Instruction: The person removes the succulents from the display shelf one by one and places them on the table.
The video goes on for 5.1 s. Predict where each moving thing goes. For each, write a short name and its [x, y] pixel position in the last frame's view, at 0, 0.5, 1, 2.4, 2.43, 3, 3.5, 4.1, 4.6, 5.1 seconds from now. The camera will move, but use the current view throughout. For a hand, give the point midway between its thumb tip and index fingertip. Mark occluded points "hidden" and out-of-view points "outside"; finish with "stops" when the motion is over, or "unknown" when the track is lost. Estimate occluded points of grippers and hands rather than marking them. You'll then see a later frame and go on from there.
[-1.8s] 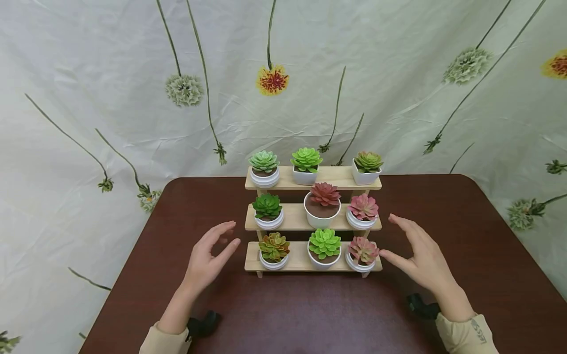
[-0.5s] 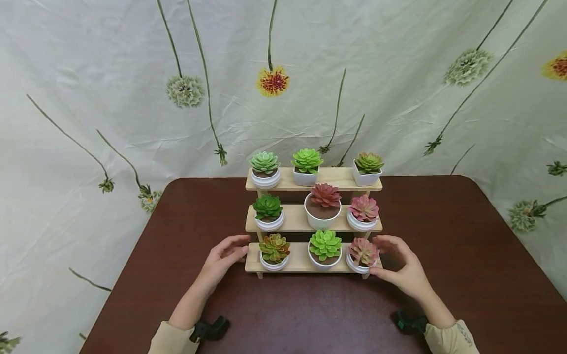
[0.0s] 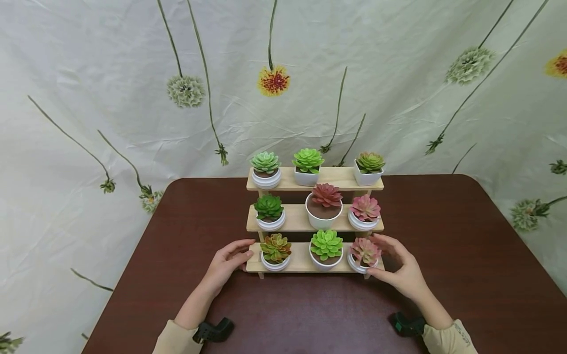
pink-green succulent in ribbed white pot: [364, 256] [364, 255] [368, 254] [407, 234] [408, 233] [407, 228] [405, 229] [400, 232] stops
right hand: [360, 253] [355, 254] [359, 256] [398, 236] [399, 235] [397, 228] [394, 230] [390, 232] [388, 233] [386, 235]

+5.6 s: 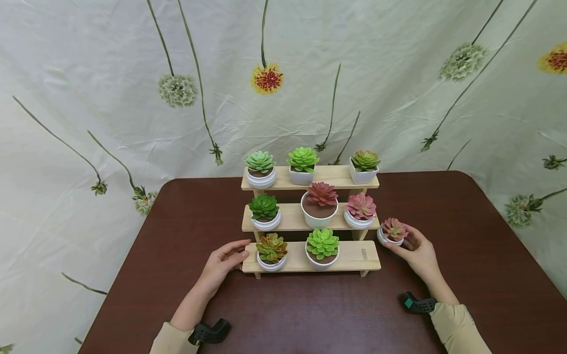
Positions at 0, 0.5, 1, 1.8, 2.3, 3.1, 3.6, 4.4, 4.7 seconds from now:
right hand: [382, 233] [382, 234] [382, 232] [384, 227] [384, 225] [377, 229] [364, 238] [349, 242] [342, 246]

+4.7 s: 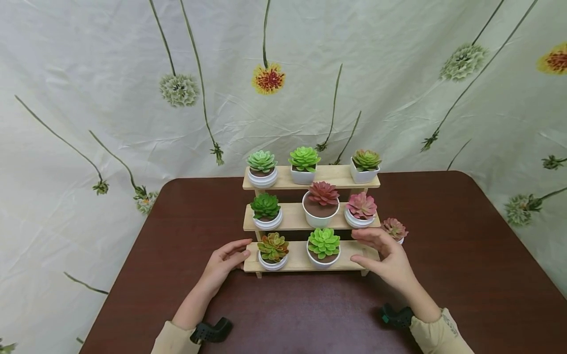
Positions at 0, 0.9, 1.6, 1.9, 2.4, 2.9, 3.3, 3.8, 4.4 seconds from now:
bright green succulent in round white pot: [323, 248] [323, 248] [324, 249] [325, 249] [334, 246] [348, 242] [362, 240] [377, 236] [400, 226]
right hand: [343, 246] [324, 250] [316, 252] [317, 253] [326, 250] [342, 246] [355, 243] [371, 240] [392, 230]

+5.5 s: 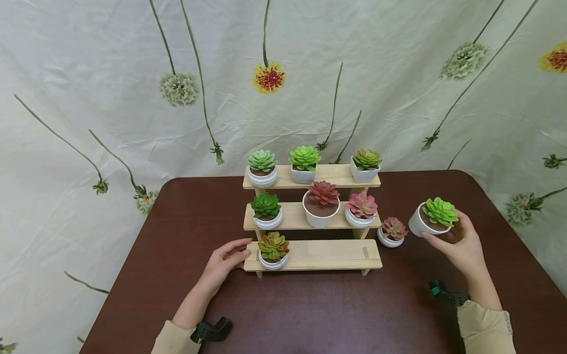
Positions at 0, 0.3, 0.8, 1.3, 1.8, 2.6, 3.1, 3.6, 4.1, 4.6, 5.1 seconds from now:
bright green succulent in round white pot: [433, 218] [434, 219] [430, 223] [426, 227] stops
right hand: [422, 219] [422, 220] [420, 224] [415, 229] [413, 230] [414, 228] [420, 223] [421, 222] [415, 224] [403, 229] [389, 233]

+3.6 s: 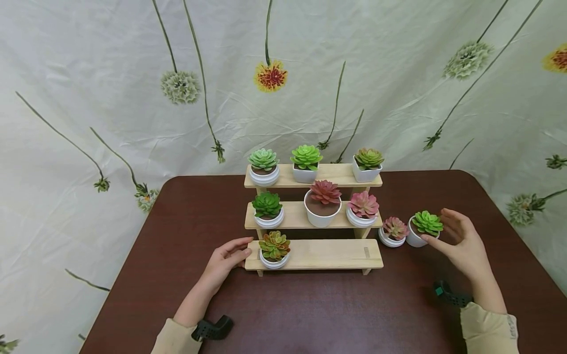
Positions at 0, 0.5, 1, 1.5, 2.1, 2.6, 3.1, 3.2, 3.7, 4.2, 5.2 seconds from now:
right hand: [423, 222] [416, 224] [405, 229] [391, 233] [369, 240] [351, 245] [331, 250] [327, 251] [310, 255] [297, 256] [270, 251]

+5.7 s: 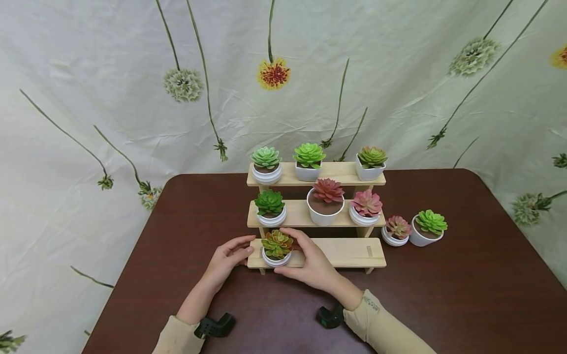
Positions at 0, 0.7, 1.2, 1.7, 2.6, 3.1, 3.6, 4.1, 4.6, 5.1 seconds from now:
olive-orange succulent in ribbed white pot: [277, 248] [279, 249] [279, 253] [273, 261] [264, 280] [262, 289] stops
right hand: [267, 248] [271, 247] [269, 252] [263, 260] [254, 278] [251, 287] stops

